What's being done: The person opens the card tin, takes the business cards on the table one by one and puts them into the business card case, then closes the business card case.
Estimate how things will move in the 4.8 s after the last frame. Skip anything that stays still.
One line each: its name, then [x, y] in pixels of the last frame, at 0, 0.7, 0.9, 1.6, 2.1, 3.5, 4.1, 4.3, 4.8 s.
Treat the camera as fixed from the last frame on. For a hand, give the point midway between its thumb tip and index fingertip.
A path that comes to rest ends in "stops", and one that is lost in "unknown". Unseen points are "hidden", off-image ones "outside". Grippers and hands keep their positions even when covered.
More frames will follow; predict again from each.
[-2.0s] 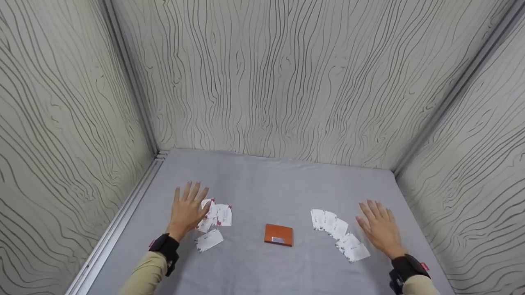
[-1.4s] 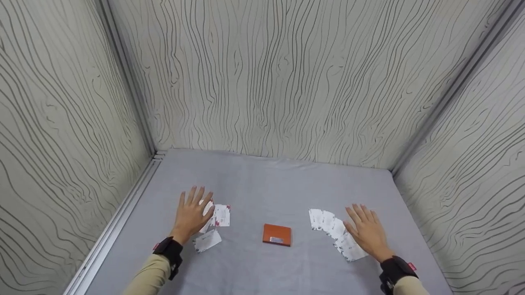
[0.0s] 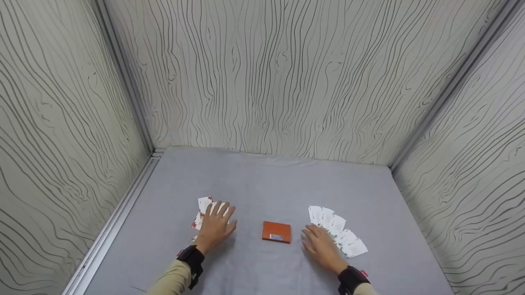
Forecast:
left hand: [241, 220] [265, 236] [272, 239] [273, 238] [271, 238] [271, 234] [274, 225] [274, 225] [275, 229]
right hand: [310, 242] [298, 245] [297, 246] stops

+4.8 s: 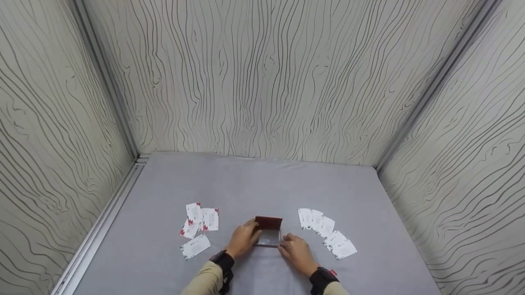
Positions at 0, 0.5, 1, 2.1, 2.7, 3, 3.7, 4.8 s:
left hand: [266, 234] [264, 241] [264, 242] stops
right hand: [286, 253] [286, 252] [286, 253] [298, 247] [329, 248] [338, 250] [348, 253] [349, 258]

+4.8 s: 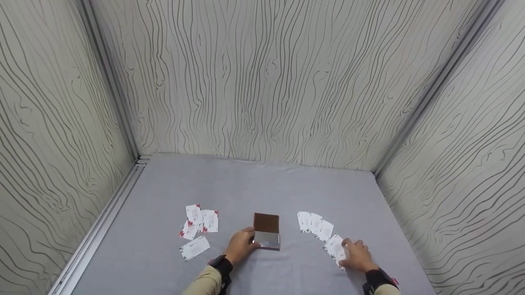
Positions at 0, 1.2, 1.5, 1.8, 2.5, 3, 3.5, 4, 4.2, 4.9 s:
white business card with green marks: [343, 256] [339, 257] [331, 250] [320, 244] [302, 233] [293, 229] [280, 227] [270, 231] [269, 233] [268, 236]
right hand: [347, 261] [348, 248] [341, 243] [334, 242] [318, 236] [309, 232] [295, 231] [285, 234] [283, 235] [281, 237]

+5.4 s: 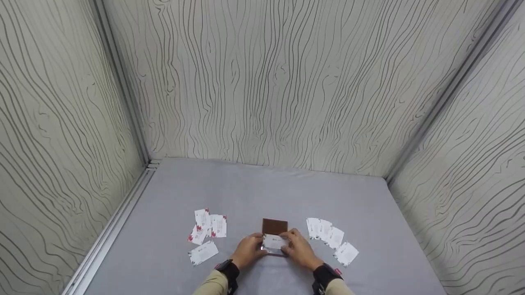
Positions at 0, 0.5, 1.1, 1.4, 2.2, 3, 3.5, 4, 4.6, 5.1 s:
right hand: [288, 248] [286, 252] [286, 253] [286, 253] [287, 254] [287, 255] [286, 252] [318, 249] [344, 255] [349, 261]

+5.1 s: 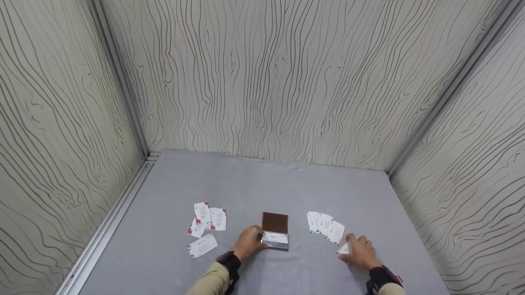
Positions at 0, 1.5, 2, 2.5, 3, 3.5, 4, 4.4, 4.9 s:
white business card with green marks: [345, 248] [309, 231] [292, 227] [282, 228] [278, 230] [275, 232] [274, 233] stops
right hand: [349, 255] [324, 229] [307, 226] [297, 228] [292, 230] [289, 234] [289, 234] [289, 237] [289, 242]

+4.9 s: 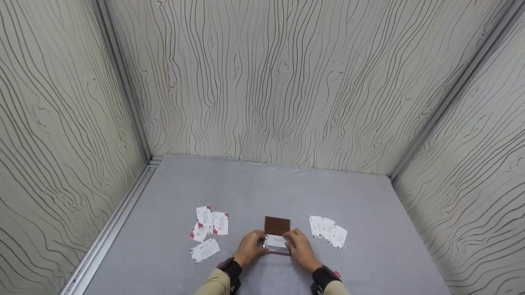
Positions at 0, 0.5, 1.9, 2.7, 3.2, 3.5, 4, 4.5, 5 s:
right hand: [292, 246] [291, 247] [311, 244] [344, 244] [346, 244] [345, 246] [346, 249] stops

